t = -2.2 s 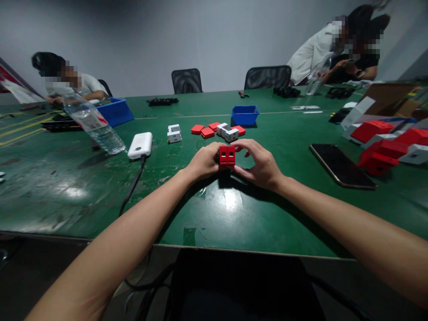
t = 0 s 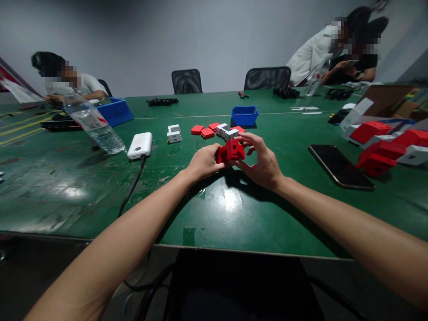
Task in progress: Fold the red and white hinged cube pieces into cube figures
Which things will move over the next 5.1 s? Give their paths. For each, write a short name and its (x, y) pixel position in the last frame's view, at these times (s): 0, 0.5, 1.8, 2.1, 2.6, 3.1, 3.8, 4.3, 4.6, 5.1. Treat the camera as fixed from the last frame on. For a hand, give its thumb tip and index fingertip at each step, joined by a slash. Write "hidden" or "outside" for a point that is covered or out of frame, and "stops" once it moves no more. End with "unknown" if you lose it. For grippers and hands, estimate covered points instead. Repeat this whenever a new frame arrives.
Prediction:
left hand: (232, 164)/(222, 158) (231, 165)/(228, 145) (233, 151)/(224, 138) (224, 155)/(220, 146) (229, 161)/(221, 151) (233, 168)/(230, 155) (238, 176)/(235, 167) (238, 164)/(231, 150) (234, 163)/(225, 149) (233, 159)/(225, 145)
right hand: (235, 161)/(239, 135) (233, 163)/(235, 140) (231, 168)/(231, 151) (237, 158)/(239, 140) (239, 156)/(238, 136) (233, 163)/(233, 142) (235, 161)/(233, 159) (237, 155)/(238, 154) (234, 158)/(237, 141) (240, 159)/(237, 142)

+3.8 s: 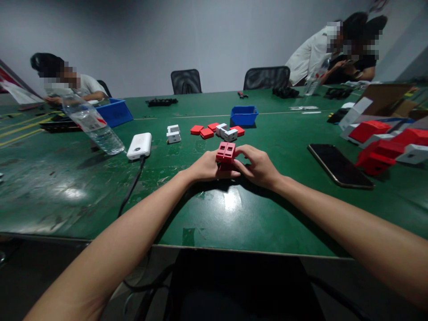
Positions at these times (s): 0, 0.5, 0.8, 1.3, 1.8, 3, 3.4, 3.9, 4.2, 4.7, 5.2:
red U-shaped plastic piece: (226, 154) (232, 154) (231, 153) (230, 149) (233, 149) (235, 153) (235, 152) (232, 150) (236, 149) (230, 157) (235, 157)
left hand: (238, 176)/(234, 167) (237, 164)/(230, 150) (233, 162)/(225, 149) (233, 159)/(224, 144) (229, 156)/(225, 140) (234, 162)/(231, 138) (233, 154)/(225, 141) (231, 152)/(224, 141) (229, 151)/(226, 145) (237, 162)/(233, 154) (227, 167)/(234, 147)
right hand: (234, 161)/(233, 158) (236, 155)/(237, 153) (233, 158)/(236, 141) (240, 158)/(236, 142) (235, 161)/(239, 141) (234, 163)/(238, 148) (233, 161)/(240, 145) (232, 161)/(239, 141) (234, 155)/(242, 145) (234, 165)/(232, 158) (240, 162)/(239, 142)

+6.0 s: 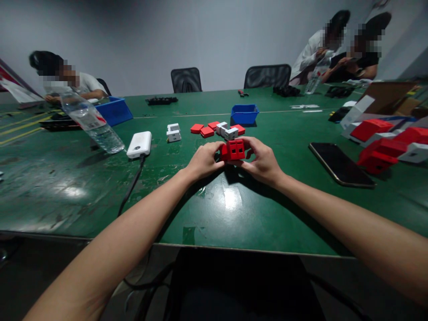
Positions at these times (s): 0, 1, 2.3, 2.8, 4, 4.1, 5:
left hand: (226, 163)/(229, 148) (237, 159)/(232, 138) (226, 166)/(224, 151) (232, 166)/(233, 135) (226, 161)/(224, 146) (226, 161)/(223, 147) (224, 160)/(218, 145)
right hand: (232, 161)/(234, 142) (238, 160)/(237, 146) (226, 163)/(225, 141) (231, 161)/(227, 138) (238, 159)/(238, 147) (238, 159)/(238, 147) (230, 157)/(238, 142)

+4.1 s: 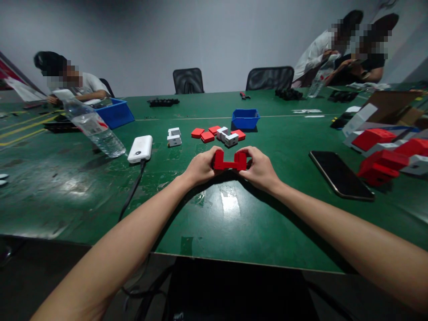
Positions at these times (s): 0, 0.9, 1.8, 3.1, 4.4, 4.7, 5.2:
red U-shaped plastic piece: (230, 162) (228, 161) (229, 160) (225, 156) (226, 154) (226, 155) (233, 161)
left hand: (225, 171)/(223, 156) (224, 169)/(219, 153) (227, 167)/(221, 148) (227, 154)/(215, 157) (229, 157)/(218, 148) (223, 150)/(218, 142) (241, 174)/(232, 144)
right hand: (238, 168)/(238, 157) (230, 168)/(237, 153) (233, 169)/(238, 154) (231, 168)/(230, 157) (231, 168)/(232, 154) (229, 171)/(232, 158) (229, 174)/(230, 159)

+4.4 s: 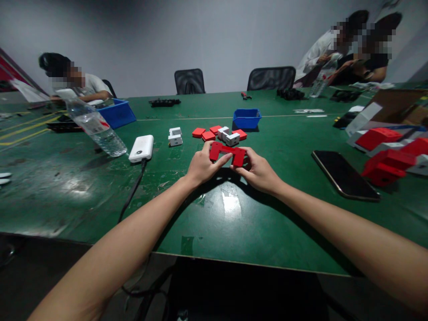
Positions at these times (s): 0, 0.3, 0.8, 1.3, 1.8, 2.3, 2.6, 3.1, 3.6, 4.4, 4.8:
red U-shaped plastic piece: (227, 153) (227, 154) (234, 159) (238, 163) (234, 155) (232, 155) (230, 156) (235, 157) (229, 151) stops
left hand: (231, 156)/(219, 147) (225, 149)/(219, 141) (242, 173)/(233, 143) (240, 173)/(241, 155) (221, 159)/(223, 148) (224, 163)/(222, 151) (221, 164)/(221, 151) (232, 167)/(230, 148) (231, 158)/(226, 149) (236, 162)/(225, 155) (234, 160)/(223, 151)
right hand: (232, 167)/(233, 153) (230, 170)/(233, 157) (230, 174)/(231, 158) (233, 173)/(235, 164) (234, 167)/(240, 155) (236, 163)/(239, 153) (233, 167)/(237, 152) (234, 162)/(238, 148) (230, 166)/(235, 143) (244, 146)/(245, 147) (239, 153)/(242, 147)

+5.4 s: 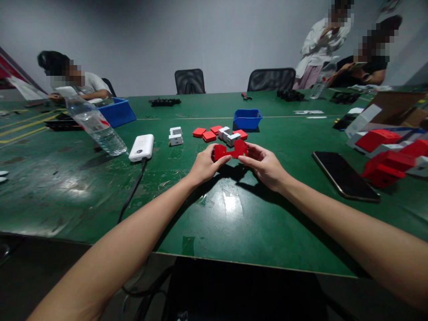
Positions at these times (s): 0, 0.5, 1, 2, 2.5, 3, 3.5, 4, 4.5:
red U-shaped plastic piece: (231, 152) (232, 157) (229, 155) (231, 156) (232, 154) (230, 159) stops
left hand: (232, 156)/(224, 150) (237, 158)/(229, 151) (217, 141)/(234, 148) (217, 135)/(222, 155) (221, 141)/(221, 159) (239, 161)/(225, 148) (234, 155)/(231, 149) (227, 144)/(230, 150) (233, 149)/(225, 159)
right hand: (238, 158)/(240, 144) (231, 170)/(235, 146) (231, 171)/(232, 153) (235, 166)/(240, 150) (238, 164)/(239, 146) (239, 170)/(236, 149) (234, 169)/(232, 154) (236, 167)/(238, 156) (236, 166)/(240, 154)

